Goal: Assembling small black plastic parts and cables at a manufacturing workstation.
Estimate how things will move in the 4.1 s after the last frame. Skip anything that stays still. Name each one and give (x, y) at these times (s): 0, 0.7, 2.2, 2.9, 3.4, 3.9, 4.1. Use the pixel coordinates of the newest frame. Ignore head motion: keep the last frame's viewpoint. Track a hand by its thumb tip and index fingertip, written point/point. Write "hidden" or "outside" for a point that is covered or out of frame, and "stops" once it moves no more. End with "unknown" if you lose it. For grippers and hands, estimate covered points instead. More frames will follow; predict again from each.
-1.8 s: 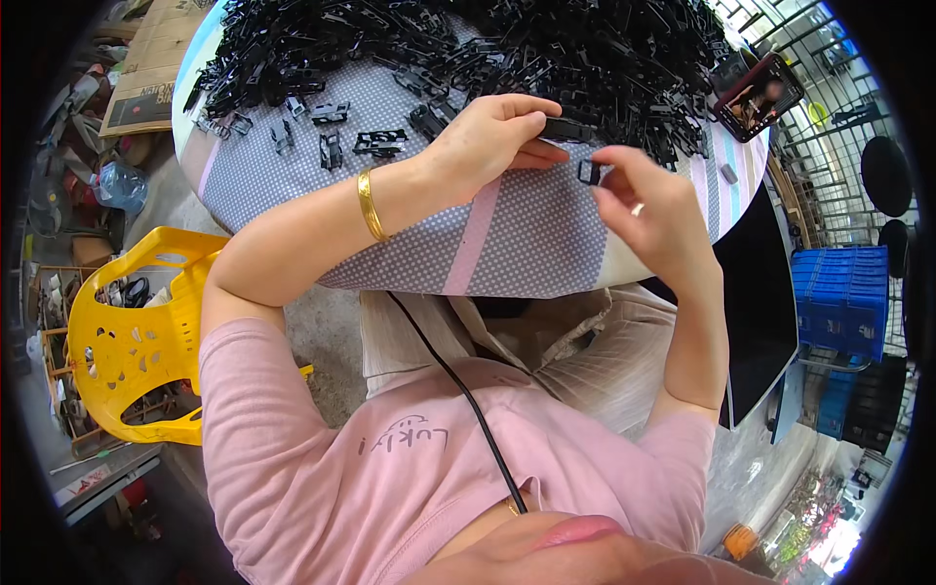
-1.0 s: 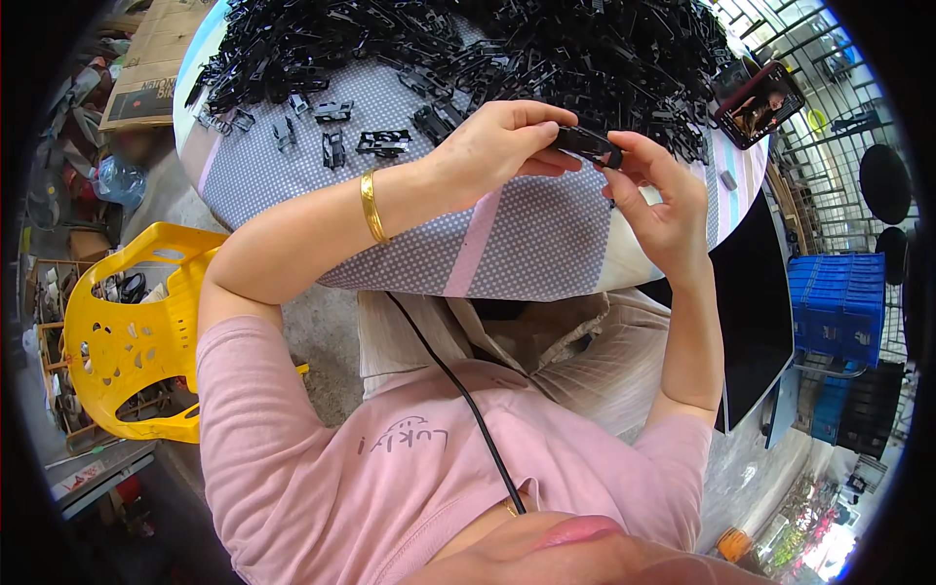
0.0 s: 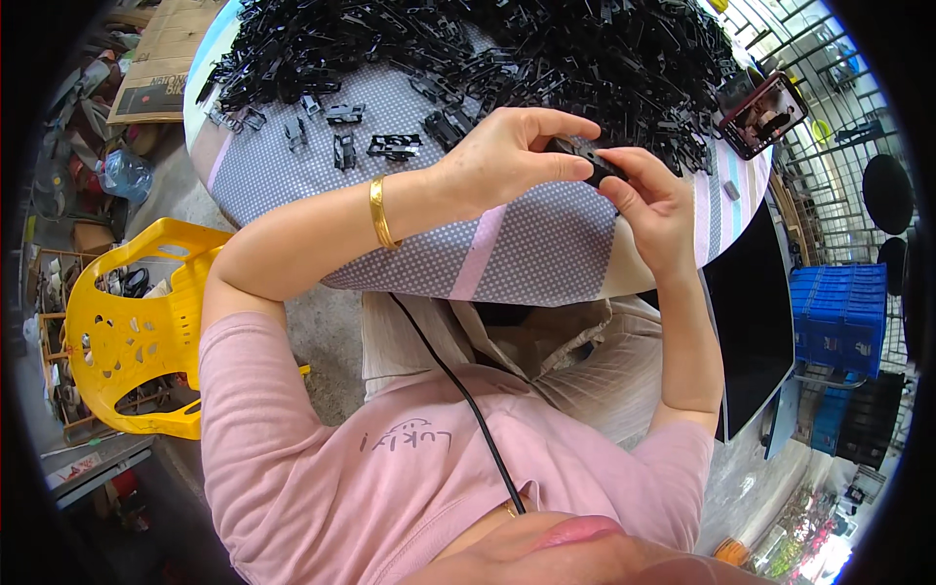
black plastic shell: hidden hidden (562, 146) (579, 159) (589, 180) stops
small black plastic insert: hidden hidden (597, 190) (586, 159) hidden hidden hidden
left hand: (584, 172)/(587, 138) (469, 25)/(481, 17) (551, 129)/(559, 123) (570, 149)/(585, 150) (574, 160)/(584, 155) (581, 170)/(592, 166) (566, 141)/(579, 138)
right hand: (599, 183)/(598, 154) (675, 187)/(679, 182) (610, 219)/(607, 203) (604, 185)/(595, 162) (662, 105)/(658, 92) (670, 63)/(679, 64) (663, 100)/(663, 86)

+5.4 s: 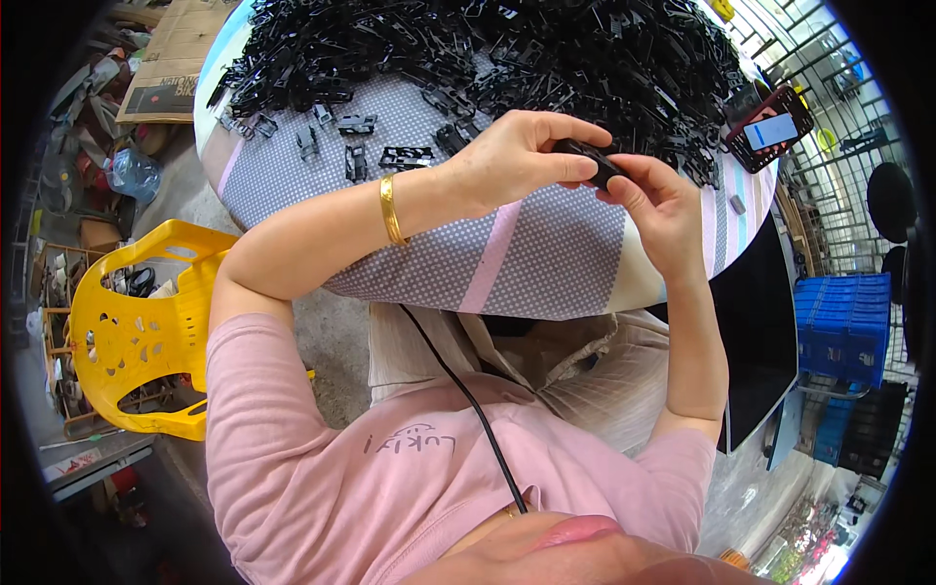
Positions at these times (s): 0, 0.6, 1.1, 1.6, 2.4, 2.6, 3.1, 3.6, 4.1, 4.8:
black plastic shell: (591, 161) (573, 276) stops
black plastic shell: hidden hidden (539, 49) (585, 177) (588, 178) (585, 181) (593, 200) (594, 182) (594, 163) (601, 166)
left hand: (591, 168)/(603, 139) (498, 18)/(499, 14) (537, 54)/(535, 24) (580, 161)/(582, 159) (580, 158)/(594, 166) (577, 158)/(593, 161) (585, 177)/(591, 173) unknown
right hand: (609, 181)/(606, 157) (645, 204)/(648, 195) (686, 193)/(681, 180) (682, 185)/(686, 173) (624, 203)/(614, 181) (608, 200)/(597, 179) (659, 119)/(658, 106) (658, 50)/(668, 44) (616, 167)/(616, 152) (598, 169)/(605, 146)

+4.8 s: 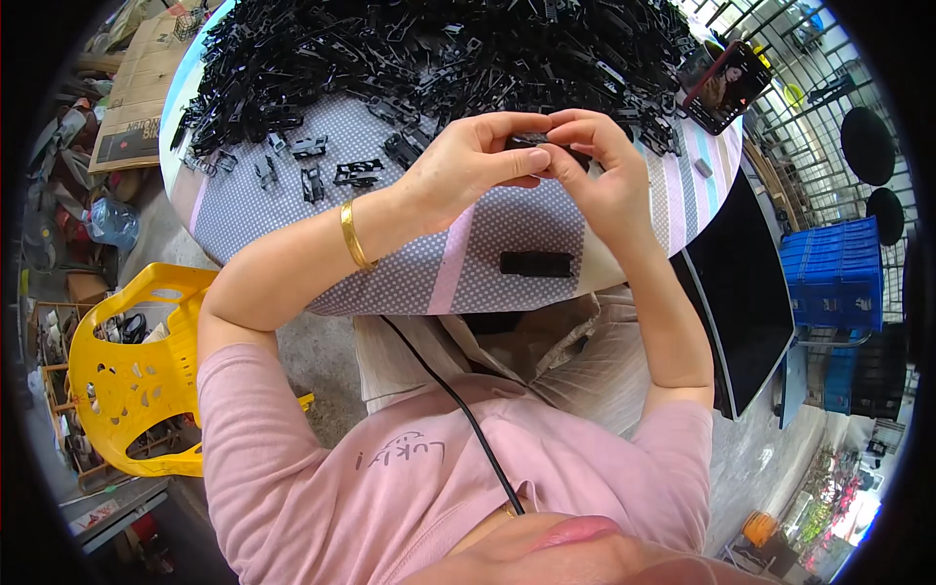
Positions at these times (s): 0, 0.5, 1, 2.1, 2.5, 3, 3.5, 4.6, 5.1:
black plastic shell: (548, 148) (543, 150) (542, 225) (538, 235) stops
black plastic shell: hidden hidden hidden (476, 111) (470, 125) (488, 89) (535, 151) (558, 205) (550, 156)
small black plastic insert: hidden hidden hidden (535, 177) (533, 181) (571, 176) (557, 152) hidden hidden
left hand: (542, 154)/(552, 125) (543, 160)/(550, 133) (551, 249)/(561, 226) (448, 106)/(485, 83) (466, 138)/(456, 109) (491, 108)/(503, 66) (537, 152)/(544, 131) (543, 186)/(563, 180) (516, 136)/(541, 135)
right hand: (547, 152)/(552, 128) (574, 149)/(565, 126) (428, 45)/(429, 30) (536, 125)/(523, 104) (535, 194)/(539, 175) (569, 185)/(560, 149) (571, 169)/(568, 157) (608, 69)/(617, 71) (572, 175)/(564, 140)

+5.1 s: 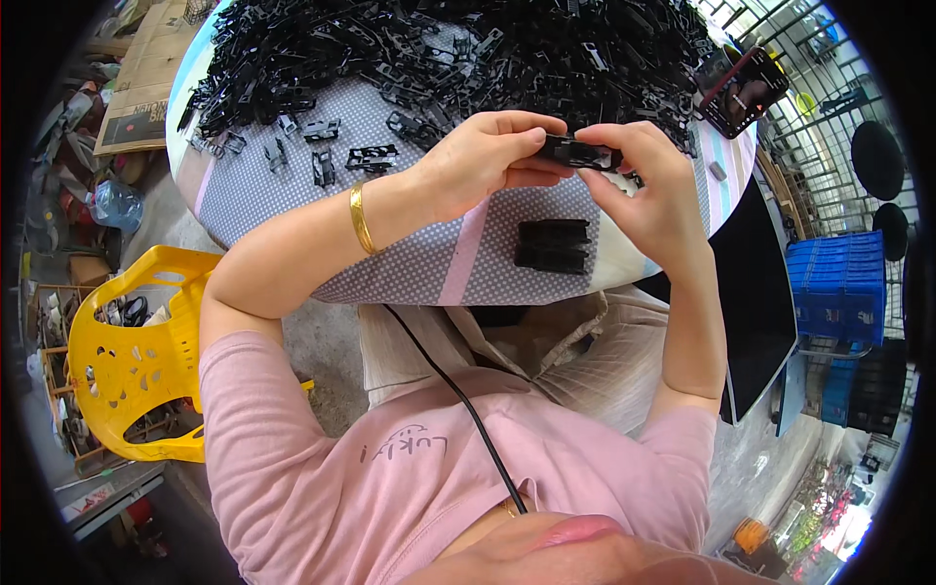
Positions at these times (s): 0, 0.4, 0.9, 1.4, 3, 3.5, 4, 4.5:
black plastic shell: (570, 152) (568, 151) (564, 142) (576, 244) stops
black plastic shell: hidden hidden hidden hidden (556, 128) (561, 129) (571, 147) (572, 178)
left hand: (538, 129)/(562, 130) (547, 138)/(563, 129) (561, 148)/(569, 113) (563, 204)/(571, 180) (542, 135)/(556, 109) (544, 129)/(554, 109) (561, 150)/(566, 121) (563, 168)/(574, 154)
right hand: (592, 173)/(587, 137) (581, 169)/(569, 136) (578, 168)/(569, 138) (634, 114)/(638, 96) (590, 133)/(591, 139) (588, 132)/(594, 140) (634, 69)/(637, 63) (635, 42)/(634, 44)

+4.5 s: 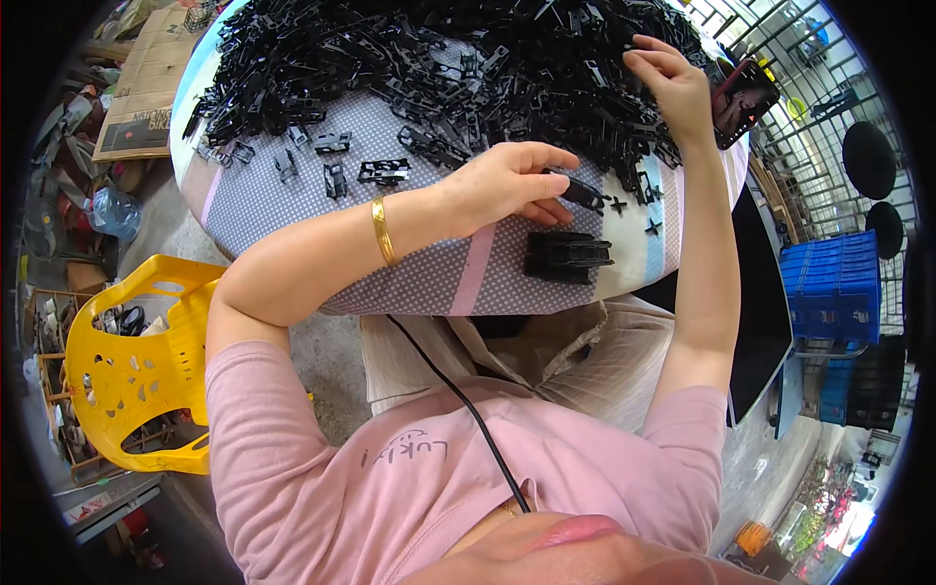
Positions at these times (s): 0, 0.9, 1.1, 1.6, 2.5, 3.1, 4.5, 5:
black plastic shell: (576, 192) (568, 150) (561, 144) (578, 195) (563, 218) stops
black plastic shell: hidden hidden hidden hidden (542, 122) (553, 147) (571, 145) (545, 140)
flat black plastic base plate: hidden hidden hidden hidden (597, 142) (610, 173) (621, 172) hidden
left hand: (567, 181)/(576, 168) (551, 137)/(559, 128) (555, 140)/(556, 116) (562, 176)/(564, 151) (545, 133)/(540, 109) (559, 170)/(560, 140) (542, 130)/(561, 123) (554, 149)/(556, 121)
right hand: (633, 59)/(632, 60) (580, 178)/(600, 163) (589, 169)/(601, 127) (600, 202)/(589, 187) (596, 151)/(598, 108) (579, 165)/(578, 147) (591, 168)/(594, 133) (567, 164)/(567, 128)

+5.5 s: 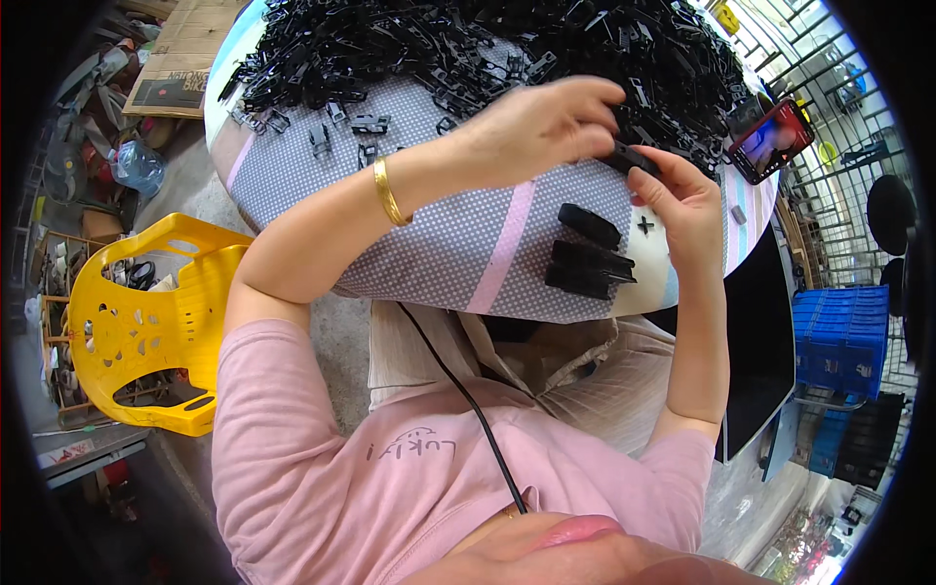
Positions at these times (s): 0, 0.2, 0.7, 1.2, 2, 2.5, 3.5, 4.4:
black plastic shell: (627, 159) (578, 198) (575, 221) stops
black plastic shell: hidden hidden hidden (522, 23) (566, 116) (596, 135) (589, 151) (595, 152)
left hand: (592, 140)/(611, 106) (471, 51)/(488, 38) (449, 49)/(462, 30) (510, 30)/(511, 16) (565, 112)/(572, 102) (576, 124)/(593, 112) (578, 150)/(590, 137) (579, 145)/(597, 132)
right hand: (628, 176)/(626, 152) (595, 210)/(590, 188) (616, 160)/(625, 139) (603, 161)/(608, 144) (624, 155)/(621, 137) (626, 139)/(628, 141) (687, 119)/(692, 116) (615, 155)/(617, 146)

